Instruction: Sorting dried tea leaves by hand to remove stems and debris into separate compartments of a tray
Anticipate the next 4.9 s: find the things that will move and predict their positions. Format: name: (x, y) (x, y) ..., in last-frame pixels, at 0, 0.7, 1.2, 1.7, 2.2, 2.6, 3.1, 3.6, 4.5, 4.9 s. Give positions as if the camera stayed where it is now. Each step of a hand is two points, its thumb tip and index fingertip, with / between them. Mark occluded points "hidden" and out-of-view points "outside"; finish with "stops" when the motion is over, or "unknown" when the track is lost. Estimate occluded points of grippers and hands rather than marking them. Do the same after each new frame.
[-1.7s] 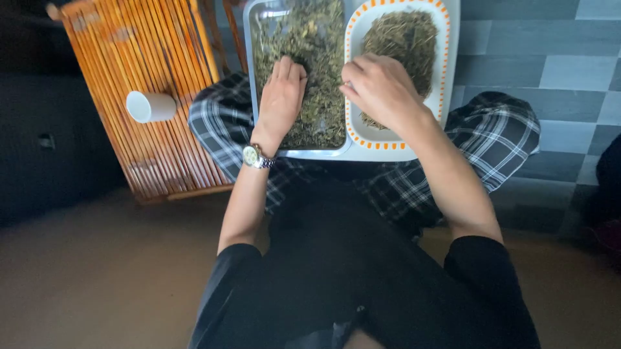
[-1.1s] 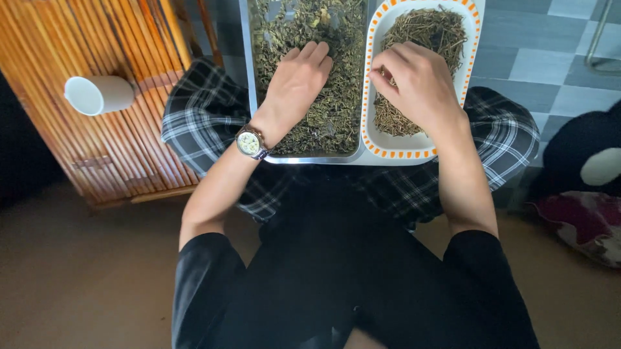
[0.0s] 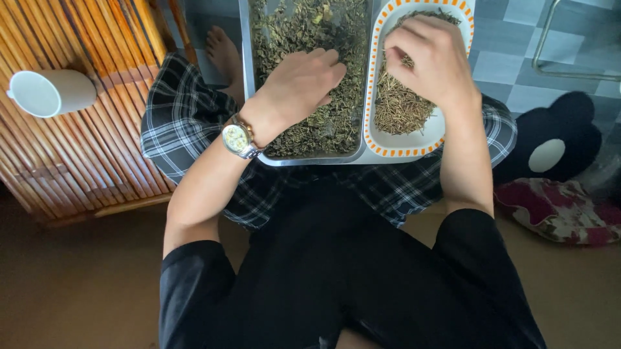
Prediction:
left hand: (328, 103)/(330, 82) (319, 86)/(313, 89) (324, 81)/(316, 89) (329, 45)/(327, 30) (333, 53)/(326, 41) (331, 36)/(326, 27) (329, 36)/(322, 19) (316, 37)/(309, 12) (286, 17)/(303, 12) outside
right hand: (396, 43)/(392, 54) (405, 52)/(427, 66) (335, 102)/(345, 90) (336, 102)/(330, 89) (335, 86)/(332, 84) (325, 89)/(309, 83) (321, 81)/(311, 77) (374, 58)/(375, 62) (373, 45)/(380, 40) (357, 54)/(363, 32)

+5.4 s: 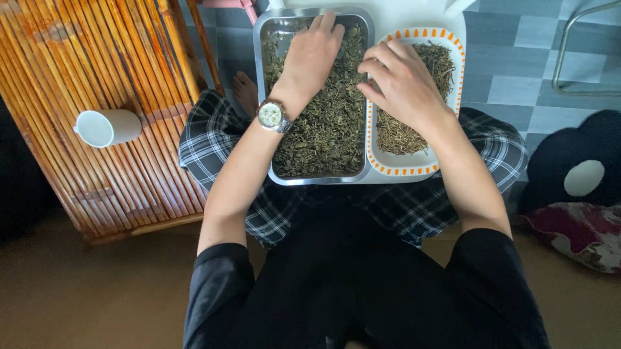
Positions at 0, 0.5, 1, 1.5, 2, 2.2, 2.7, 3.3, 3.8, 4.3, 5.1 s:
dried tea sprig: hidden (360, 69) (363, 78) (365, 76) (359, 73) (359, 71) (355, 81) (361, 71) (362, 69) (363, 70) hidden
left hand: (322, 45)/(331, 39) (366, 69)/(356, 69) (372, 82)/(359, 77) (373, 86)/(362, 75) (355, 79)/(352, 74) (355, 78)/(351, 74) (360, 86)/(349, 79) (358, 79)/(356, 74) (359, 77)/(358, 72) (363, 76)/(362, 75) (340, 84)/(335, 70)
right hand: (358, 87)/(361, 69) (363, 71)/(367, 70) (362, 78)/(364, 78) (361, 80)/(363, 78) (361, 73)/(360, 70) (362, 72)/(360, 71) (360, 76)/(359, 77) (364, 69)/(365, 73) (365, 70)/(367, 76) (365, 72)/(368, 76) (410, 62)/(410, 69)

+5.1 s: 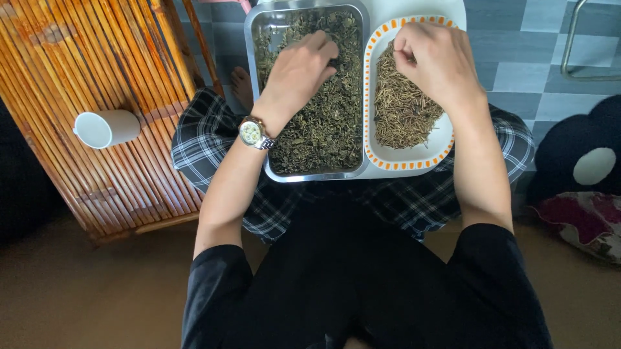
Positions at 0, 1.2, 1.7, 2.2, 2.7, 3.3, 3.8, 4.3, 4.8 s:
left hand: (334, 73)/(329, 59) (345, 72)/(340, 59) (330, 75)/(344, 57) (333, 70)/(346, 62) (341, 61)/(344, 64) (353, 63)/(342, 66) (320, 47)/(326, 51) (344, 71)/(338, 55) (342, 63)/(337, 57)
right hand: (406, 47)/(406, 55) (375, 54)/(379, 58) (372, 51)/(379, 56) (366, 53)/(372, 59) (358, 63)/(362, 60) (358, 60)/(362, 64) (377, 48)/(375, 54) (401, 49)/(408, 65) (374, 52)/(386, 65)

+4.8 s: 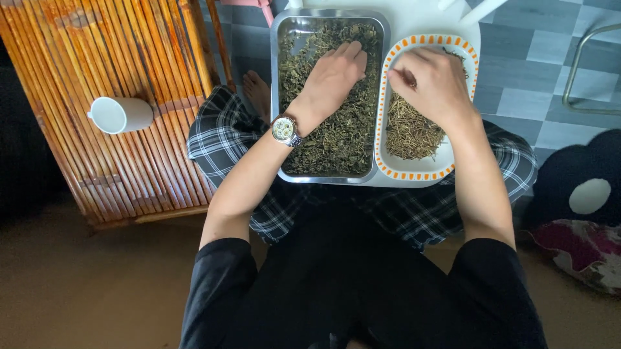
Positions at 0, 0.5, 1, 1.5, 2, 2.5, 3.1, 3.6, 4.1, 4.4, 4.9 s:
left hand: (361, 74)/(357, 68) (376, 69)/(366, 79) (388, 83)/(374, 80) (372, 99)/(361, 88) (360, 90)/(358, 93) (375, 82)/(365, 82) (358, 74)/(348, 49) (317, 66)/(354, 42) (354, 102)/(352, 60) (343, 109)/(354, 68) (314, 62)/(348, 54)
right hand: (394, 67)/(405, 80) (382, 70)/(387, 74) (383, 78)/(387, 80) (410, 71)/(411, 75) (411, 63)/(413, 70) (374, 85)/(381, 81) (399, 60)/(405, 74) (409, 63)/(411, 64) (407, 59)/(407, 65) (404, 60)/(406, 66) (403, 62)/(408, 68)

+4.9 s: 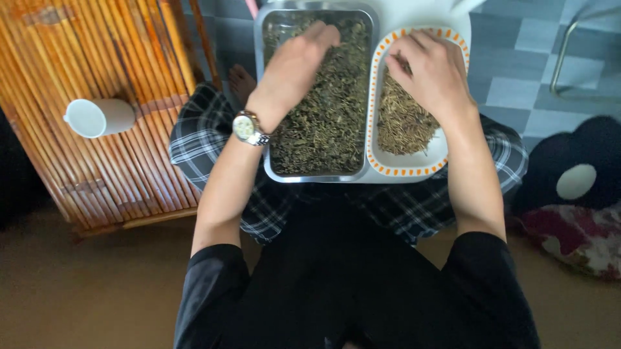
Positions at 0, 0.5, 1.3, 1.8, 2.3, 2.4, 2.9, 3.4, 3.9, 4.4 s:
left hand: (300, 55)/(335, 46) (315, 70)/(319, 56) (302, 54)/(318, 51) (339, 55)/(330, 69) (329, 92)/(318, 41) (322, 102)/(313, 34) (297, 86)/(316, 42) (315, 48)/(312, 69) (312, 72)/(309, 55) (293, 61)/(311, 60)
right hand: (392, 53)/(397, 60) (394, 54)/(396, 58) (391, 57)/(395, 60) (365, 74)/(370, 67) (376, 62)/(380, 69) (381, 62)/(384, 67) (392, 58)/(396, 63) (392, 60)/(392, 62) stops

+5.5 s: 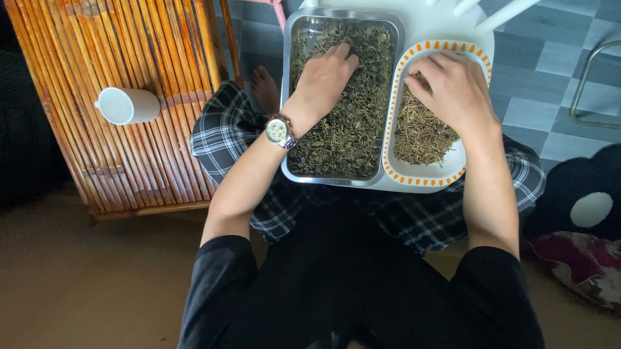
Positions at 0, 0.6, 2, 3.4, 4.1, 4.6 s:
left hand: (327, 76)/(347, 69) (344, 94)/(341, 72) (336, 73)/(350, 66) (363, 66)/(359, 55) (337, 73)/(365, 51) (323, 54)/(346, 48)

